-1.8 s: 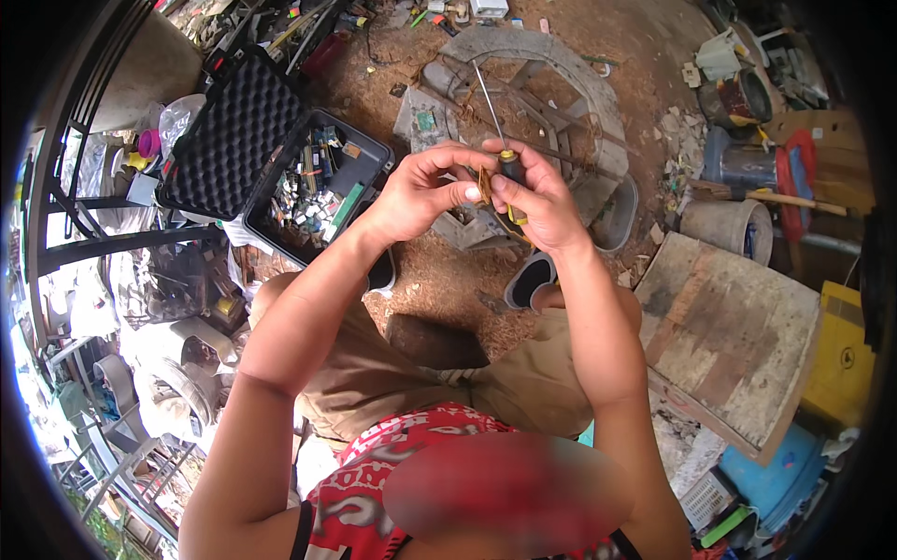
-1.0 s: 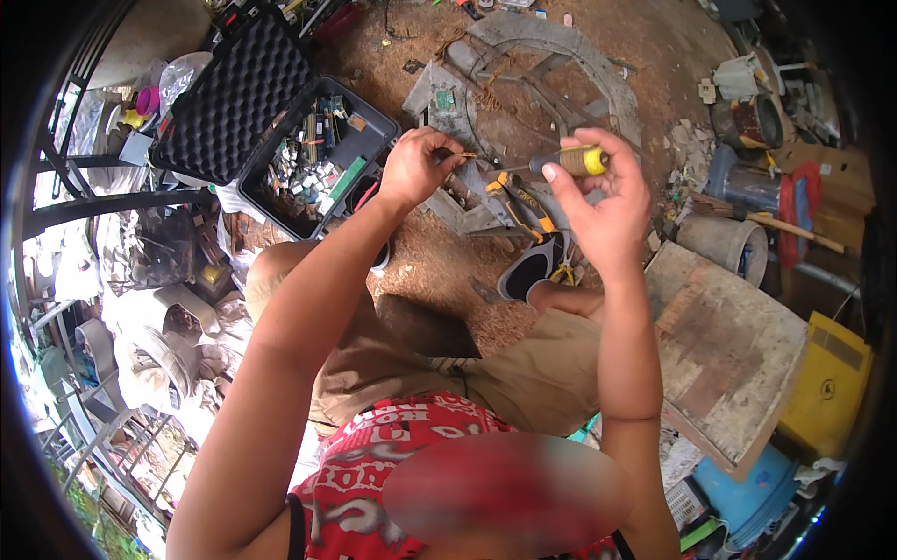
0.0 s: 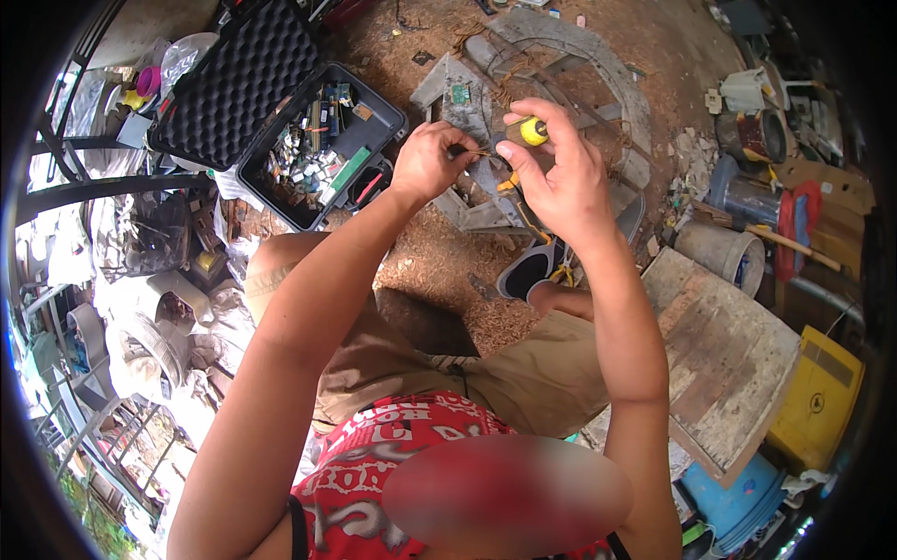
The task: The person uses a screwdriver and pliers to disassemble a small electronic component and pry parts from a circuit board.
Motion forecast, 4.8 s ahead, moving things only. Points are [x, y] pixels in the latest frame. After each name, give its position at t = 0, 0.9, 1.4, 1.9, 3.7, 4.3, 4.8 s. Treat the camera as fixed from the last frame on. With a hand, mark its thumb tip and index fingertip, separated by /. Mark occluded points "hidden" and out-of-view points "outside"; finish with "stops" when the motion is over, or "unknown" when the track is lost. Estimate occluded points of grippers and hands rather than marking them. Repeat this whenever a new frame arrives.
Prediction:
yellow and black screwdriver: [516, 136] [510, 119] [504, 115] [500, 121] [530, 197] [580, 222] [562, 237]
small brown circuit board: [458, 151] [460, 150] [460, 148] hidden [496, 132] [500, 126] [502, 130]
left hand: [471, 158]/[470, 148] [479, 159]/[469, 146] [482, 154]/[467, 145] [483, 154]/[468, 148] [483, 140]/[487, 130] [506, 138]/[514, 114] [500, 131]/[504, 121]
right hand: [503, 145]/[520, 106] [486, 132]/[507, 91] [476, 136]/[503, 74] [518, 225]/[543, 182] [537, 246]/[538, 188] [588, 245]/[577, 207] [562, 259]/[569, 219]

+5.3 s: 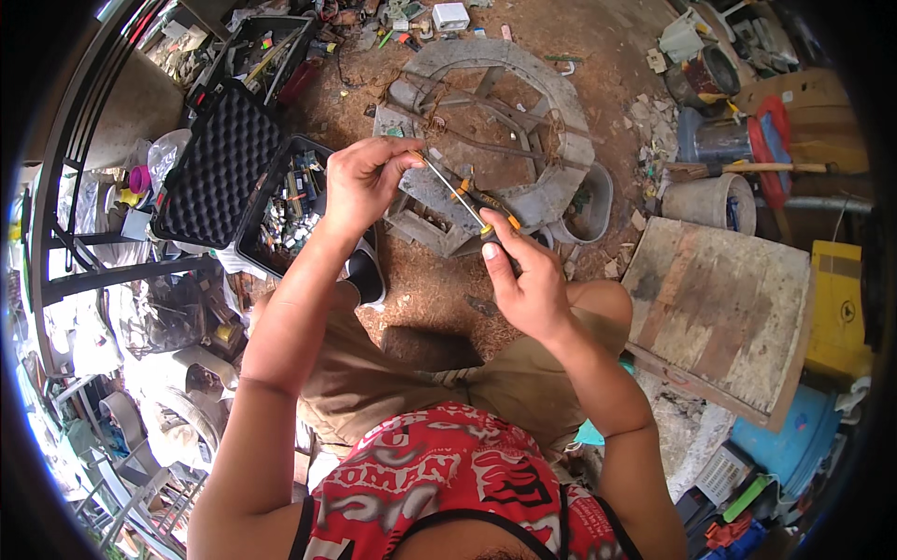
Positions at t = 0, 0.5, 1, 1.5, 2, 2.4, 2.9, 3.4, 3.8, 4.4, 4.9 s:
yellow and black screwdriver: [484, 228] [506, 212] [471, 203] [476, 191] [460, 177] [458, 173] [464, 181] [472, 168] [512, 175] [494, 169] [515, 144]
small brown circuit board: [419, 153] [418, 154] [415, 151] [423, 142] [417, 136] [417, 131] [420, 145] [419, 138] [445, 145] [463, 157] [476, 148]
left hand: [416, 158]/[416, 148] [422, 161]/[429, 146] [417, 153]/[417, 141] [439, 158]/[428, 124] [435, 142]/[424, 117] [428, 135]/[432, 130] [429, 149]/[433, 150] [414, 134]/[440, 133] [428, 140]/[458, 128] [461, 164]/[476, 158] [462, 155]/[470, 136]
right hand: [490, 247]/[488, 213] [513, 224]/[501, 190] [489, 240]/[480, 203] [498, 225]/[487, 186] [480, 214]/[471, 178] [478, 211]/[471, 178] [493, 218]/[479, 186] [505, 198]/[489, 169] [486, 188]/[493, 160] [472, 170]/[477, 154] [488, 141]/[492, 143]

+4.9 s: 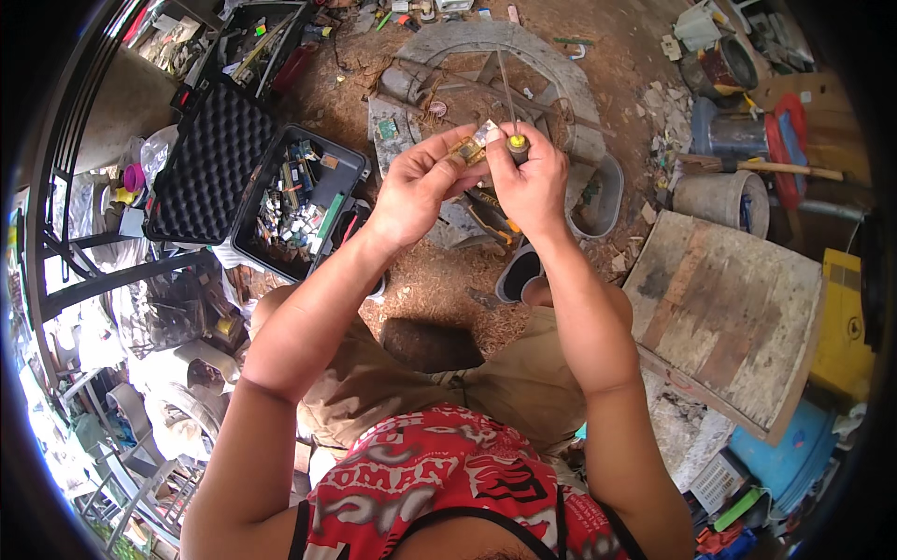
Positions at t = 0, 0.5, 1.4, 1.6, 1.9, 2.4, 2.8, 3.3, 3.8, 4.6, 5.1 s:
yellow and black screwdriver: [517, 141] [522, 133] [489, 162] [500, 161] [523, 136] [663, 158] [680, 238] [575, 189] [488, 175] [471, 162] [494, 206]
small brown circuit board: [474, 146] [467, 138] [453, 156] [426, 113] [429, 115] [628, 139] [660, 221] hidden hidden hidden hidden
small green circuit board with metal parts: [387, 127] [387, 127] [387, 127] [387, 127] [387, 127] [387, 127] [386, 126] [426, 159] [430, 194] [398, 194] [413, 162]
left hand: [458, 154]/[467, 130] [456, 149]/[456, 129] [445, 145]/[442, 134] [411, 114]/[412, 110] [418, 119]/[424, 112] [426, 156]/[416, 139] [383, 135]/[373, 112] [412, 167]/[409, 160] [432, 199]/[422, 186] [414, 196]/[411, 185] [418, 168]/[410, 159]
right hand: [487, 138]/[492, 139] [488, 127]/[481, 139] [468, 154]/[480, 153] [468, 150]/[477, 150] [487, 134]/[497, 128] [637, 135]/[631, 134] [668, 217]/[664, 222] [545, 192]/[540, 158] [446, 189]/[449, 179] [502, 186]/[492, 151] [509, 227]/[508, 196]

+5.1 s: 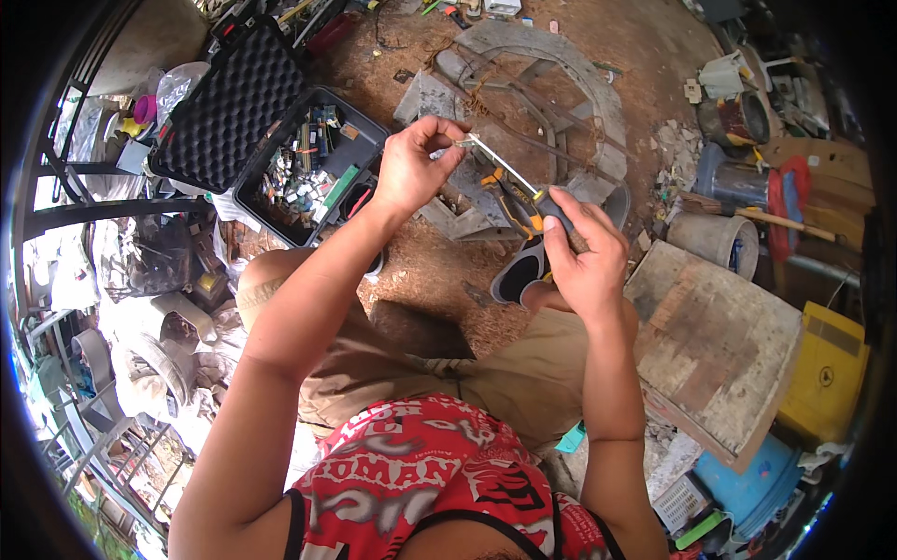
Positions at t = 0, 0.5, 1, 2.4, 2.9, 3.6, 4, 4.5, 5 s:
yellow and black screwdriver: [540, 197] [534, 204] [534, 207] [548, 206] [539, 191] [536, 187] [546, 174] [576, 189] [545, 195]
small green circuit board with metal parts: [464, 141] [466, 143] [462, 141] [466, 133] [461, 131] [457, 142] [456, 141] [457, 120] [463, 128]
left hand: [462, 150]/[455, 139] [460, 151]/[458, 137] [461, 148]/[459, 130] [461, 139]/[462, 100] [456, 128]/[472, 104] [460, 141]/[467, 139] [459, 145]/[463, 143] [470, 127]/[470, 98] [475, 144]/[476, 104]
right hand: [550, 219]/[555, 191] [552, 228]/[552, 197] [548, 230]/[551, 195] [513, 242]/[516, 195] [526, 228]/[520, 185] [542, 218]/[528, 179] [555, 199]/[535, 166] [570, 221]/[558, 181] [553, 225]/[544, 184]

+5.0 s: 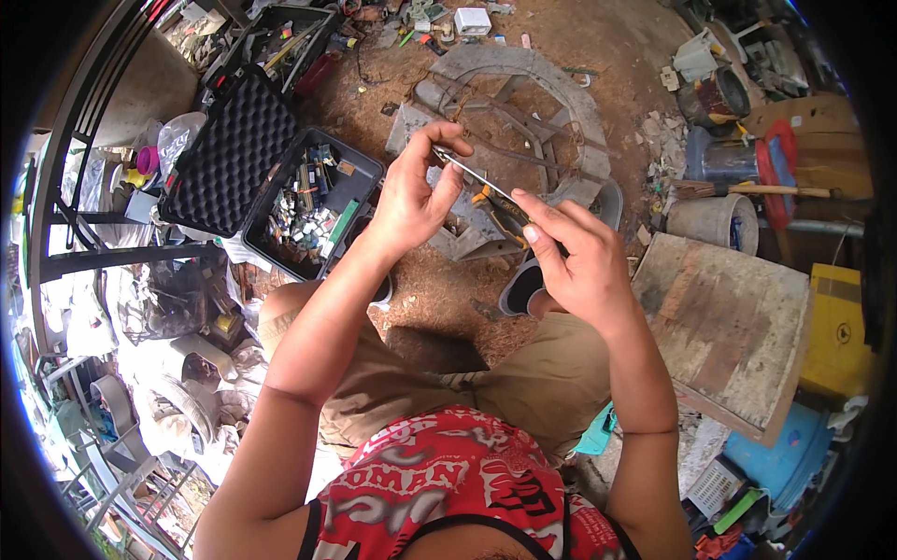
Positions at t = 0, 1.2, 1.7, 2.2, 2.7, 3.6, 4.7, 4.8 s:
yellow and black screwdriver: [510, 199] [504, 191] [506, 169] [446, 177] [465, 148] [408, 101] stops
orange and black pliers: [492, 204] [492, 204] [492, 204] [492, 204] [492, 204] [502, 190] [487, 145] [489, 150]
small green circuit board with metal parts: [443, 153] [467, 184] [466, 153] [402, 112] [374, 104] [403, 110] [432, 116] [435, 122]
left hand: [458, 166]/[453, 129] [477, 196]/[477, 154] [453, 149]/[468, 139] [375, 112]/[408, 98] [351, 106]/[371, 101] [380, 108]/[408, 93] [424, 118]/[433, 101] [440, 130]/[440, 111]
right hand: [536, 229]/[522, 192] [481, 182]/[482, 169] [477, 156]/[476, 143] [456, 190]/[461, 158] [485, 149]/[486, 141] [519, 207]/[527, 185] [539, 189]/[531, 161] [542, 188]/[533, 167]

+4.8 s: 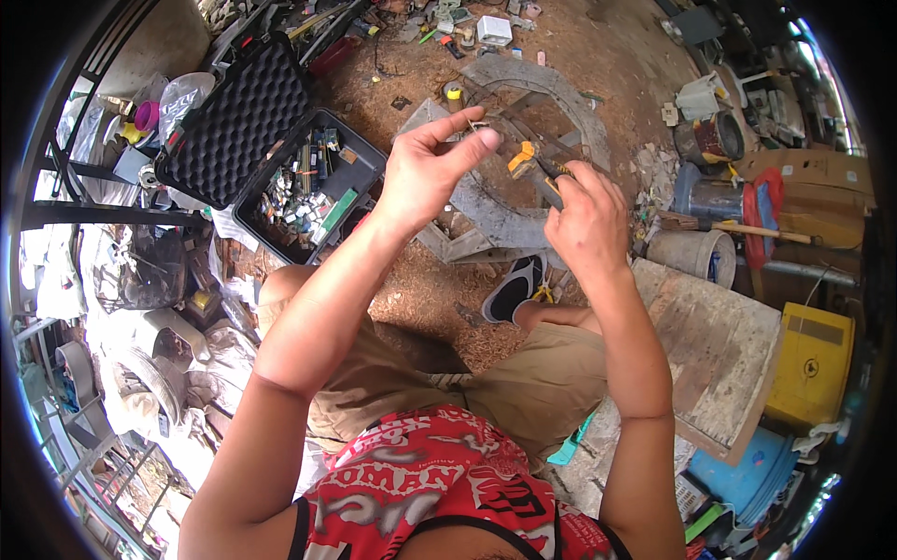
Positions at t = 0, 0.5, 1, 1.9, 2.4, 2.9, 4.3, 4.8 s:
orange and black pliers: [530, 162] [545, 191] [536, 176] [534, 182] [545, 212] [545, 210] [550, 189] [553, 181]
small green circuit board with metal parts: [478, 126] [477, 175] [475, 143] [479, 144] [486, 175] [487, 160] [490, 161] [495, 162]
left hand: [486, 134]/[482, 116] [477, 181]/[494, 167] [465, 135]/[483, 126] [487, 150]/[488, 142] [487, 191]/[495, 145] [482, 172]/[484, 138] [498, 170]/[491, 156] [499, 166]/[499, 156]
right hand: [562, 205]/[558, 184] [592, 217]/[583, 222] [566, 221]/[560, 189] [562, 216]/[560, 204] [575, 255]/[572, 260] [564, 261]/[543, 252] [580, 226]/[571, 199] [582, 224]/[573, 193]

